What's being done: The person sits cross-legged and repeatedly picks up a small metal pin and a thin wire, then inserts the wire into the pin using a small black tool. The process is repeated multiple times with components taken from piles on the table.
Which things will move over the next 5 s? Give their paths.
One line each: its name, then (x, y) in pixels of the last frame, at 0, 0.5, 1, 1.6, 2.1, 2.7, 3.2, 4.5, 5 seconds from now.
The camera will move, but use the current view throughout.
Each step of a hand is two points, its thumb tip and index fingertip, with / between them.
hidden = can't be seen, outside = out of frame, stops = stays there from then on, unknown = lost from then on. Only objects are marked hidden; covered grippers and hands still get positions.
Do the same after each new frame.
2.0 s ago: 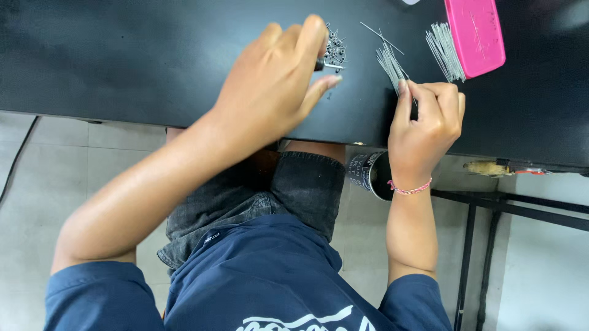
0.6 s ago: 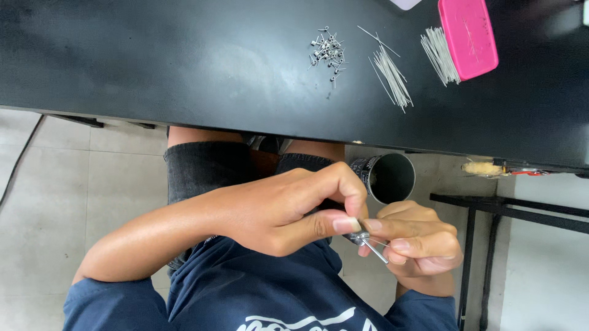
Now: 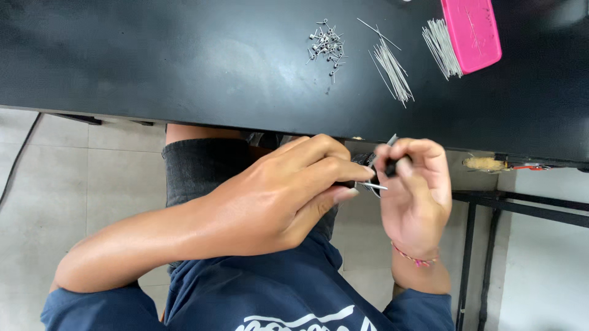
black-handled tool with metal rod: (352, 185) (357, 198) (362, 208) (329, 178) (340, 187) (328, 180) (324, 176) (320, 178) (326, 187)
short black rounded tool: (393, 166) (401, 206) (390, 209) (377, 205) (378, 210) (379, 219) (379, 211) (375, 214) (376, 218)
thin silver wire: (383, 151) (381, 163) (383, 160) hidden hidden hidden hidden hidden hidden
left hand: (346, 193)/(368, 177) (356, 204)/(367, 191) (361, 209)/(374, 193) (347, 177)/(343, 189) (343, 170)/(352, 183) (351, 178)/(349, 194) (348, 175)/(351, 184) (337, 179)/(344, 192) (349, 186)/(348, 206)
right hand: (402, 165)/(410, 151) (401, 213)/(411, 198) (373, 221)/(403, 199) (390, 196)/(363, 205) (363, 213)/(385, 199) (398, 208)/(378, 178) (378, 232)/(384, 173) (361, 221)/(383, 224) (390, 223)/(377, 193)

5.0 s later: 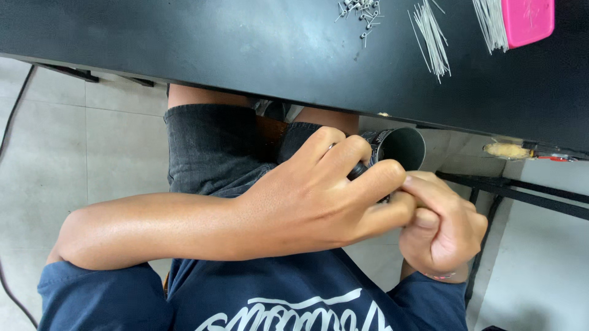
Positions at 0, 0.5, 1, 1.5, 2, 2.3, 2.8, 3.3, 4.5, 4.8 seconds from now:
black-handled tool with metal rod: (358, 170) (353, 167) (346, 156) (356, 164) (354, 150) (353, 143) (358, 12) (408, 58) (390, 210) (411, 205)
short black rounded tool: (404, 207) (407, 212) (403, 197) (410, 196) (418, 195) (434, 144) (456, 72) (466, 159) (425, 227) (430, 215)
thin silver wire: hidden hidden hidden hidden hidden hidden hidden (423, 124) (415, 231) (421, 201)
left hand: (386, 172)/(382, 195) (384, 169)/(382, 187) (375, 163)/(366, 184) (391, 166)/(399, 178) (379, 181)/(419, 160) (361, 173)/(361, 133) (368, 34)/outside (407, 96)/(400, 100) (401, 234)/(419, 233) (404, 211)/(437, 207)
right hand: (424, 215)/(405, 179) (432, 213)/(392, 147) (415, 202)/(450, 161) (413, 204)/(419, 156) (393, 206)/(450, 164) (441, 127)/(444, 125) (453, 41)/(452, 53) (457, 136)/(444, 145) (417, 242)/(430, 231) (428, 175)/(433, 206)

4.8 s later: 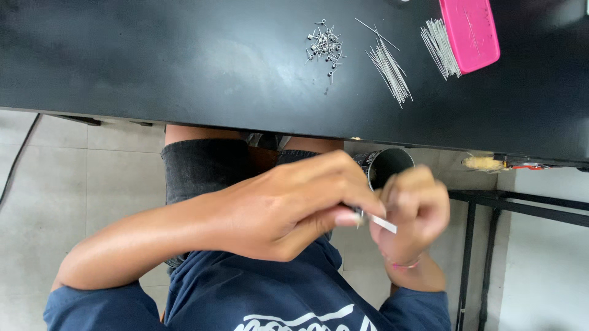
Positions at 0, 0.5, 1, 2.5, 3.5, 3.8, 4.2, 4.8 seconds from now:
black-handled tool with metal rod: (358, 212) (355, 199) (339, 192) (332, 183) (326, 180) (327, 184) (326, 181) (325, 179)
short black rounded tool: (396, 225) (402, 207) (386, 207) hidden (378, 214) (380, 218) (382, 219) hidden
thin silver wire: (377, 211) (379, 165) (377, 159) hidden hidden hidden hidden hidden
left hand: (351, 218)/(380, 213) (357, 207)/(365, 197) (346, 191)/(366, 190) (357, 184)/(357, 197) (353, 187)/(336, 210) (348, 185)/(347, 198) (347, 180)/(347, 195) (346, 182)/(342, 203)
right hand: (391, 190)/(401, 217) (414, 212)/(416, 197) (366, 215)/(395, 191) (398, 200)/(382, 179) (392, 206)/(387, 175) (389, 227)/(368, 179) (394, 223)/(365, 176) (397, 201)/(408, 165)

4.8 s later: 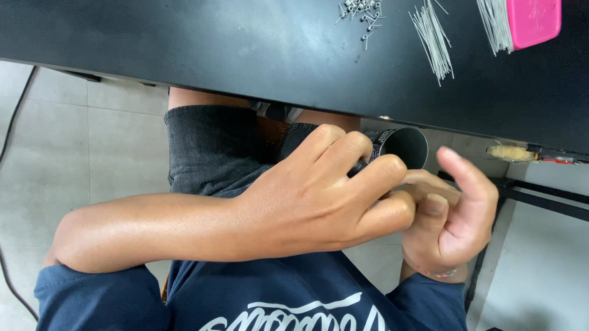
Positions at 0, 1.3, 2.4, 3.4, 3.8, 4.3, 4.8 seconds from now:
black-handled tool with metal rod: (358, 167) (355, 168) (354, 163) (405, 79) (384, 130) (377, 244) (381, 246)
short black rounded tool: hidden hidden (463, 142) (461, 176) (448, 209) (431, 251) (421, 261)
thin silver wire: hidden hidden hidden (422, 131) (405, 185) (408, 245) (399, 252)
small metal pin: hidden hidden hidden hidden (407, 187) (383, 255) (377, 257)
left hand: (385, 172)/(378, 198) (380, 167)/(391, 188) (357, 193)/(364, 155) (406, 121)/(396, 124) (397, 188)/(401, 179) (368, 230)/(367, 220) (368, 240)/(371, 231)
right hand: (435, 197)/(451, 154) (429, 201)/(413, 166) (459, 142)/(484, 133) (452, 151)/(442, 159) (431, 209)/(426, 192) (448, 226)/(444, 233) (441, 253)/(434, 251)

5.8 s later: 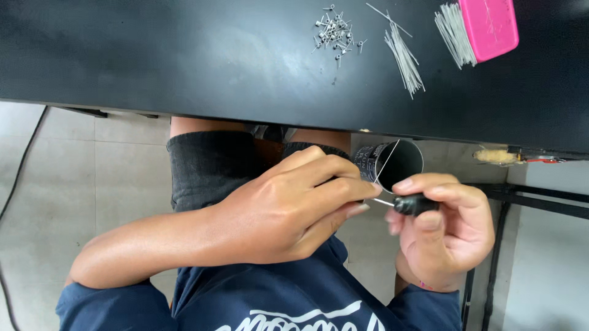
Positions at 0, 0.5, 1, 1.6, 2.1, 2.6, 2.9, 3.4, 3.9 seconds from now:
black-handled tool with metal rod: (363, 198) (362, 204) (344, 175) (325, 170) (332, 176) (333, 179) (326, 173) (332, 178) (332, 181)
short black rounded tool: (415, 204) (390, 210) (380, 192) (379, 207) (385, 210) (384, 210) (384, 210) hidden hidden
thin silver wire: (387, 161) (384, 163) (373, 227) (392, 190) hidden hidden hidden hidden hidden
left hand: (357, 207)/(376, 189) (364, 210)/(377, 196) (363, 188)/(356, 180) (346, 169)/(352, 182) (360, 182)/(343, 207) (359, 178)/(363, 187) (345, 166)/(348, 185) (355, 184)/(352, 202) (357, 178)/(355, 193)
right hand: (428, 216)/(430, 196) (381, 221)/(416, 208) (374, 157)/(385, 209) (376, 215)/(387, 205) (403, 194)/(386, 165) (390, 217)/(378, 166) (370, 218)/(386, 187) (407, 199)/(398, 171) (396, 219)/(378, 164)

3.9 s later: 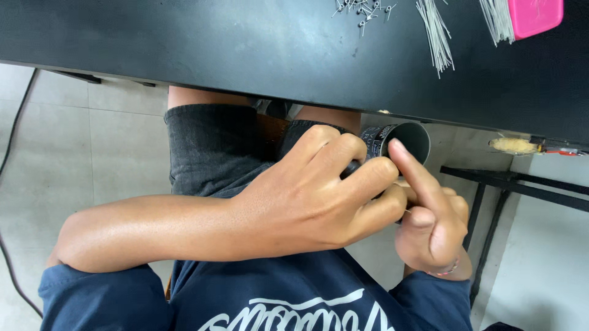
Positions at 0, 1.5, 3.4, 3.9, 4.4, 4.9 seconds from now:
black-handled tool with metal rod: (352, 168) (342, 156) hidden (384, 16) (396, 201) (394, 228)
short black rounded tool: hidden (396, 202) hidden (439, 144) (423, 211) (422, 235)
thin silver wire: hidden hidden hidden (399, 101) (405, 158) (415, 237)
left hand: (382, 167)/(379, 185) (365, 158)/(363, 176) unknown
right hand: (420, 215)/(401, 149) (380, 212)/(407, 196) (440, 35)/(447, 40) (419, 112)/(421, 123) (454, 212)/(448, 203) (429, 243)/(436, 243)

